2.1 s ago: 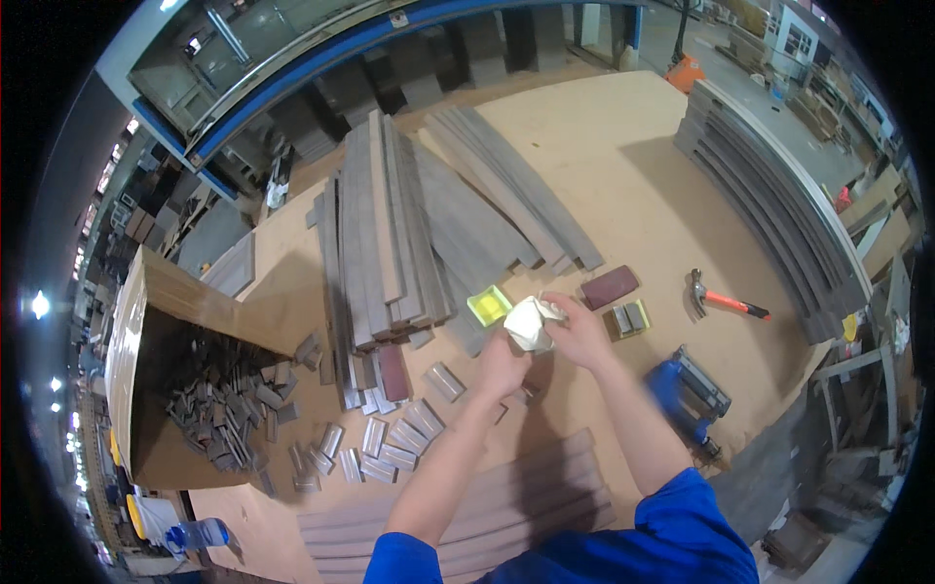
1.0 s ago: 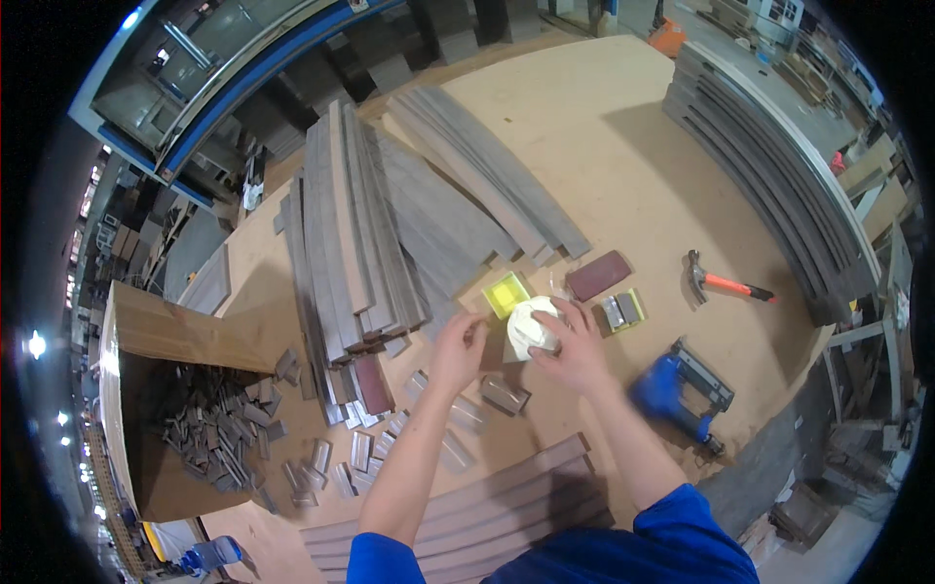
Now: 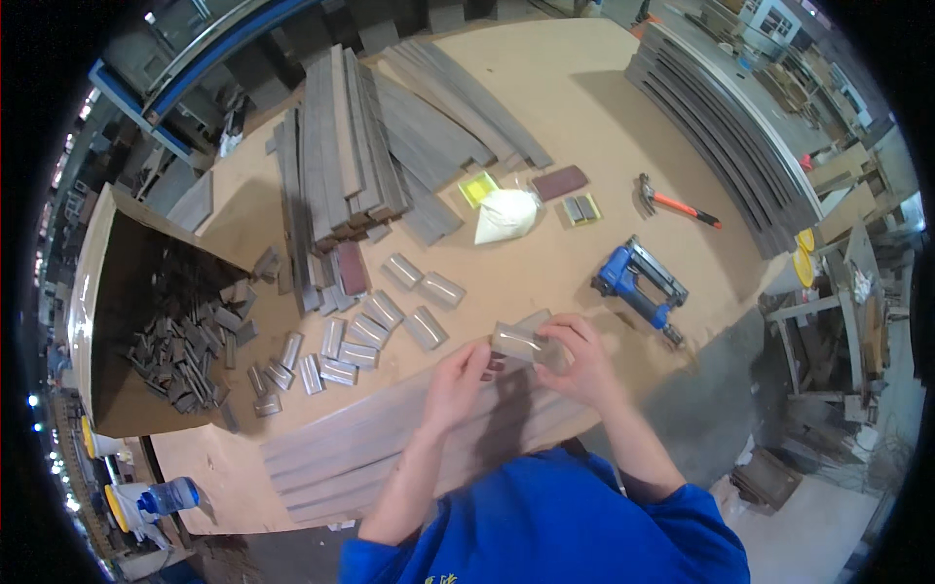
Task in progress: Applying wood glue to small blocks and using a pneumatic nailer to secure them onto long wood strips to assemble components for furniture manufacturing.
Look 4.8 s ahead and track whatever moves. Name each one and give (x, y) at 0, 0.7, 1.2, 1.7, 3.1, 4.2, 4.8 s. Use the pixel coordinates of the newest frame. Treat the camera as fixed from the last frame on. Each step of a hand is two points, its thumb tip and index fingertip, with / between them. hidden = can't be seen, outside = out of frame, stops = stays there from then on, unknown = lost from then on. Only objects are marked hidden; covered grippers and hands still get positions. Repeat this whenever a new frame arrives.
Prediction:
small wood block: (517, 343) (563, 359) (573, 320) (545, 328) (536, 335) (527, 335) (513, 341)
long wood strip: (411, 410) (411, 410) (427, 414) (429, 407) stops
long wood strip: (413, 431) (413, 431) (436, 431) (467, 407) stops
left hand: (479, 346)/(490, 343) (503, 363)/(510, 364) (509, 413)/(506, 380) (498, 371)/(488, 341) (522, 363)/(510, 333) (416, 349)/(428, 320) (502, 367)/(497, 336)
right hand: (538, 367)/(542, 331) (575, 388)/(587, 356) (583, 345)/(591, 317) (566, 343)/(557, 318) (559, 343)/(544, 319) (560, 325)/(557, 303) (532, 355)/(535, 344)

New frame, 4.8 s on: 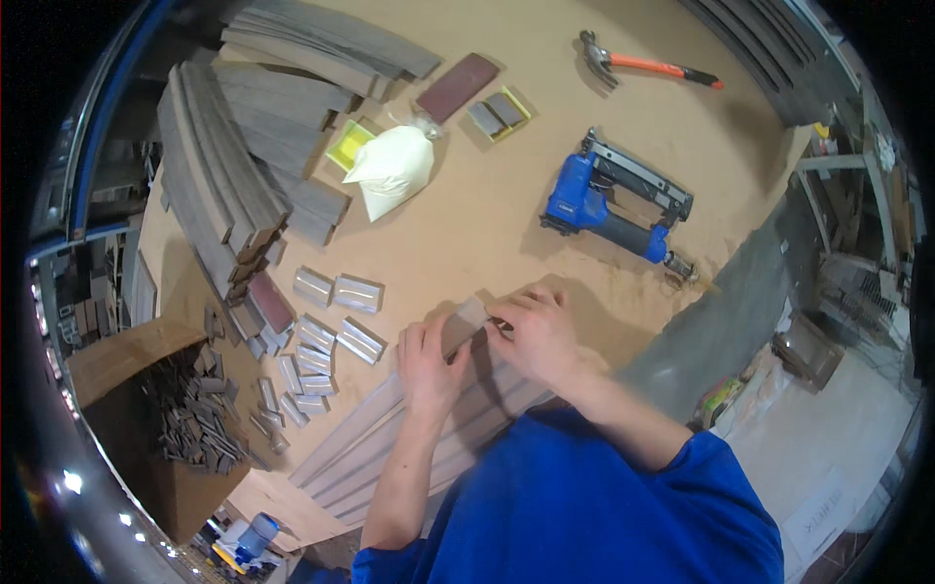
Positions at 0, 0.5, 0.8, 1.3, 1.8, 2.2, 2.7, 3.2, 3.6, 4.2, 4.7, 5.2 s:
blue pneumatic nailer: (617, 201) (617, 201) (617, 201) (617, 201) (617, 201) (617, 201) (617, 201) (608, 193) (531, 283) (508, 286) (519, 302) (481, 315)
small wood block: (465, 320) (465, 323) (454, 311) (454, 312) (454, 309) (452, 308) (450, 308) (464, 298) (471, 294) (477, 290) (481, 284) (466, 300)
left hand: (465, 347)/(445, 317) (462, 350)/(441, 319) (452, 340)/(432, 309) (454, 341)/(434, 308) (454, 338)/(435, 305) (451, 338)/(432, 304) (450, 335)/(433, 304) (459, 330)/(438, 301) (469, 330)/(446, 303) (474, 327)/(451, 300) (476, 325)/(452, 296) (466, 329)/(435, 303)
right hand: (493, 329)/(494, 314) (501, 319)/(466, 298) (491, 308)/(460, 287) (498, 322)/(479, 292) (497, 332)/(484, 298) (498, 334)/(482, 297) (490, 329)/(482, 295) (602, 230)/(584, 158) (531, 308)/(491, 256) (495, 314)/(474, 268) (506, 329)/(480, 280) (467, 351)/(443, 292)

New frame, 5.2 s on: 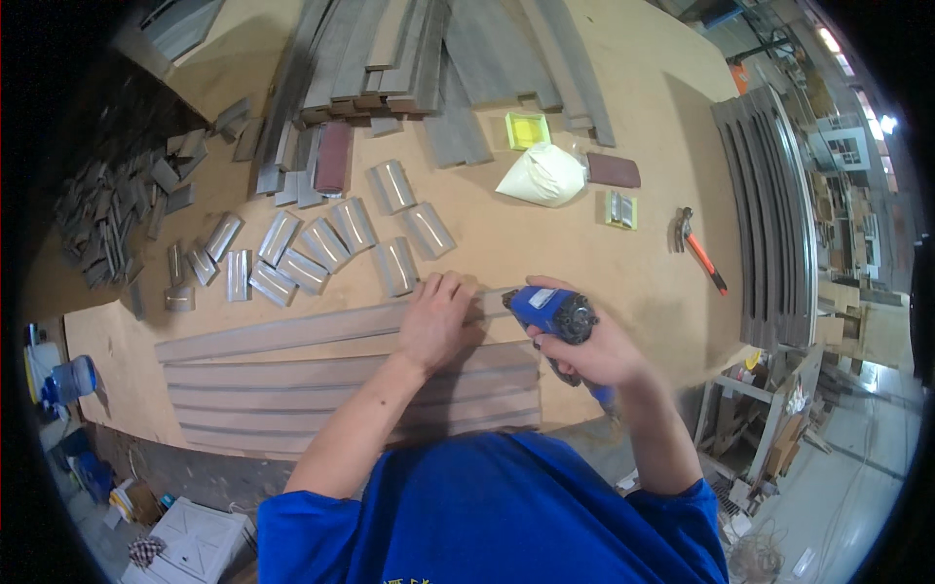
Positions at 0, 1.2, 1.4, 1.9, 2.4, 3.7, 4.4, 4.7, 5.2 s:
blue pneumatic nailer: (555, 323) (547, 329) (547, 332) (562, 326) (632, 301) stops
small wood block: (494, 304) (496, 303) (497, 301) (499, 302) (505, 300) (503, 296) (508, 270) stops
small wood block: (396, 267) (396, 267) (396, 267) (396, 267) (396, 273) (563, 324) (559, 318) (522, 328) (505, 330)
long wood strip: (340, 326) (336, 325) (337, 325) (336, 325) (349, 323) (347, 316) (347, 298) stops
long wood strip: (346, 371) (346, 371) (346, 371) (346, 371) (346, 371) (346, 371) (361, 344) (353, 351) (366, 352)
left hand: (477, 326)/(475, 287) (479, 327)/(475, 294) (478, 325)/(478, 290) (471, 325)/(470, 289) (366, 276)/(395, 249) (451, 319)/(462, 284) (471, 340)/(474, 308) (454, 353)/(461, 315) (467, 351)/(478, 317)
right hand: (537, 341)/(530, 287) (530, 348)/(523, 296) (529, 350)/(522, 298) (540, 344)/(543, 292) (608, 314)/(632, 277) (571, 339)/(581, 321) (563, 344)/(578, 323) (534, 344)/(537, 313) (521, 347)/(520, 317)

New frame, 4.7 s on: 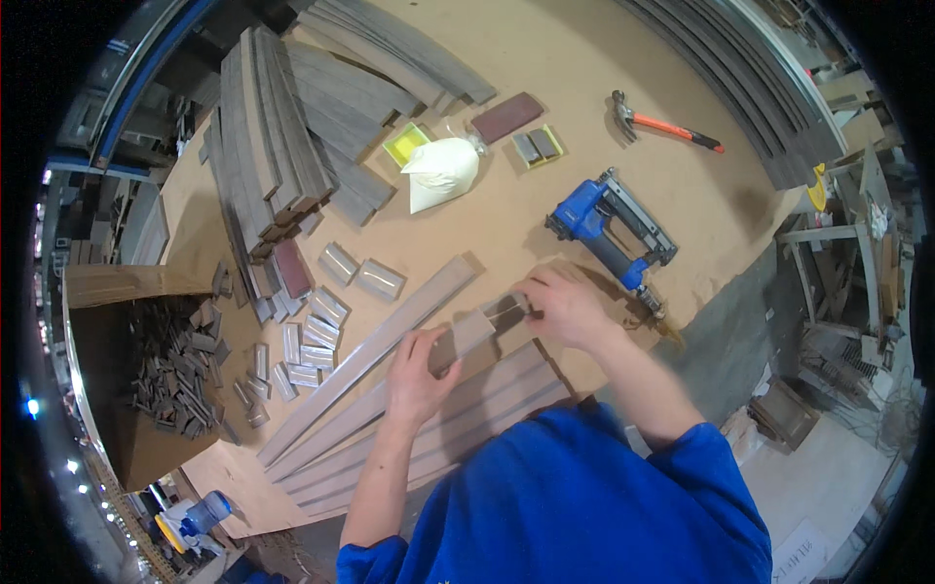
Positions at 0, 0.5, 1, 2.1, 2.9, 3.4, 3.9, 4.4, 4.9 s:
blue pneumatic nailer: (611, 229) (611, 229) (611, 229) (611, 229) (611, 229) (606, 224) (557, 309) (545, 311) (556, 324)
small wood block: (505, 312) (491, 323) (489, 325) (488, 325) (492, 322) (497, 319) (507, 318) stops
left hand: (457, 364)/(443, 331) (475, 356)/(465, 323) (478, 357)/(464, 324) (476, 354)/(463, 324) (478, 353)/(464, 323) (483, 350)/(469, 321) (490, 355)/(478, 320) stops
right hand: (534, 319)/(518, 290) (524, 328)/(506, 302) (524, 330)/(506, 304) (523, 338)/(513, 313) (532, 321)/(515, 291) (586, 245)/(589, 189) (554, 337)/(530, 294) (540, 338)/(519, 293) (548, 352)/(532, 309)

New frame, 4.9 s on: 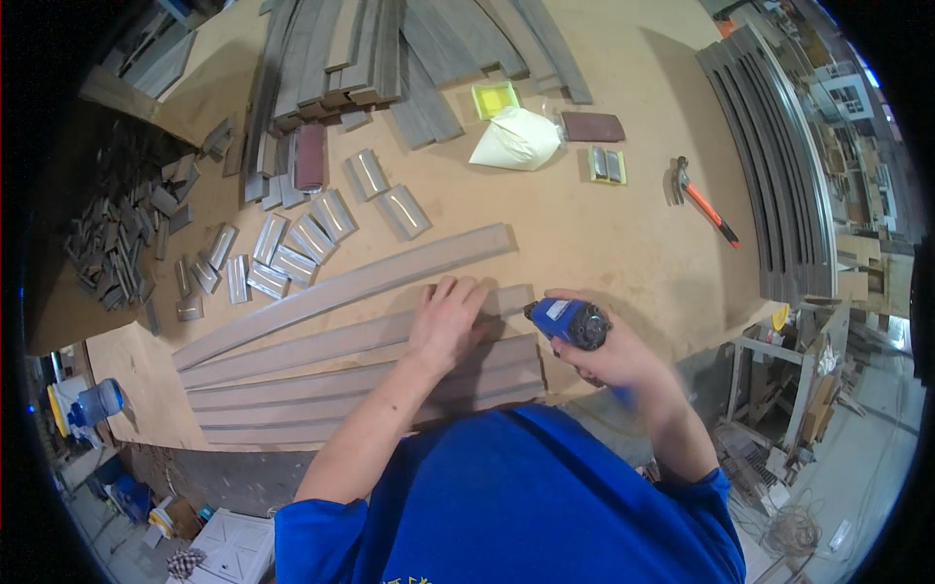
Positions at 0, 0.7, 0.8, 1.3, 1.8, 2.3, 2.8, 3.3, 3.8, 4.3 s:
blue pneumatic nailer: (570, 327) (564, 320) (553, 319) (538, 318) (541, 323) (538, 331) (615, 272) (628, 276) stops
small wood block: (508, 301) (504, 301) (498, 304) (489, 309) (494, 306) (497, 303) (508, 299) (498, 272) stops
small wood block: (403, 212) (403, 212) (403, 212) (403, 212) (403, 212) (403, 212) (403, 212) (403, 212) (407, 205) (509, 344)
long wood strip: (352, 340) (347, 341) (347, 340) (347, 341) (347, 341) (347, 341) (354, 339) (335, 322) (353, 313) (353, 313)
left hand: (477, 331)/(485, 288) (485, 330)/(481, 290) (483, 328)/(477, 291) (485, 329)/(481, 292) (481, 328)/(481, 294) (483, 327)/(483, 291) (437, 337)/(438, 295) (380, 307)/(385, 278) (383, 220)/(397, 191) (489, 365)/(501, 328)
right hand: (558, 350)/(551, 305) (547, 345)/(543, 293) (534, 346)/(531, 293) (519, 344)/(515, 292) (523, 348)/(519, 291) (521, 357)/(518, 304) (593, 288)/(623, 242) (515, 306)/(519, 278) (526, 310)/(528, 282) (521, 368)/(520, 327)

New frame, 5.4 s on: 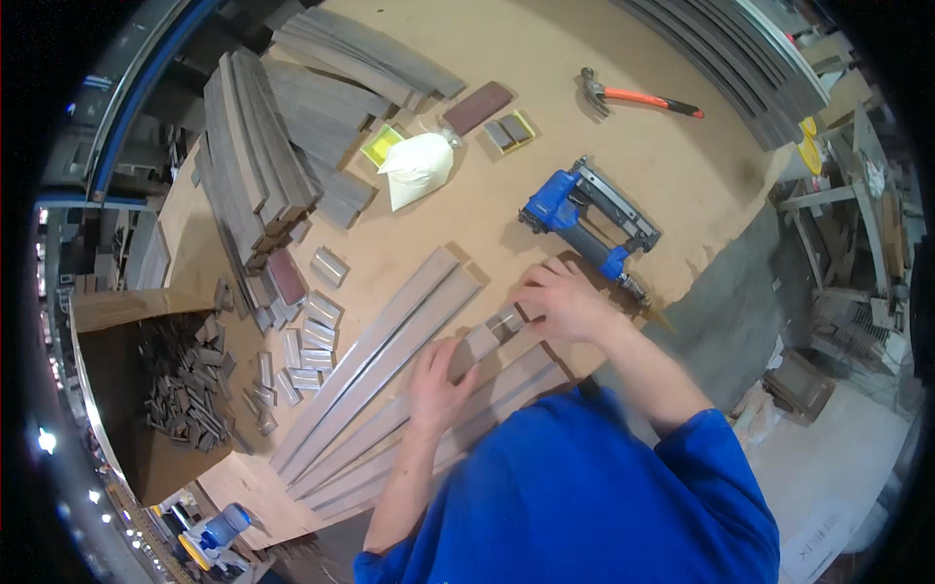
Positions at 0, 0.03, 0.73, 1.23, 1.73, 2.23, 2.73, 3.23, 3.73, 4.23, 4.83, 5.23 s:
blue pneumatic nailer: (587, 219) (587, 219) (587, 219) (587, 219) (587, 219) (587, 219) (587, 219) (573, 217) (541, 317) (541, 315) (553, 331) (555, 325)
left hand: (473, 370)/(457, 343) (475, 367)/(460, 340) (490, 359)/(477, 327) (488, 361)/(474, 329) (483, 360)/(470, 327) (484, 360)/(470, 328) (485, 357)/(471, 327) (493, 353)/(477, 321) (505, 356)/(490, 323) stops
right hand: (534, 330)/(511, 302) (534, 330)/(511, 302) (529, 333)/(506, 308) (528, 341)/(517, 319) (520, 338)/(520, 331) (522, 337)/(519, 327) (546, 343)/(532, 331) (566, 241)/(556, 179) (538, 345)/(512, 302) (538, 342)/(517, 301) (547, 363)/(528, 317) (545, 359)/(526, 305)

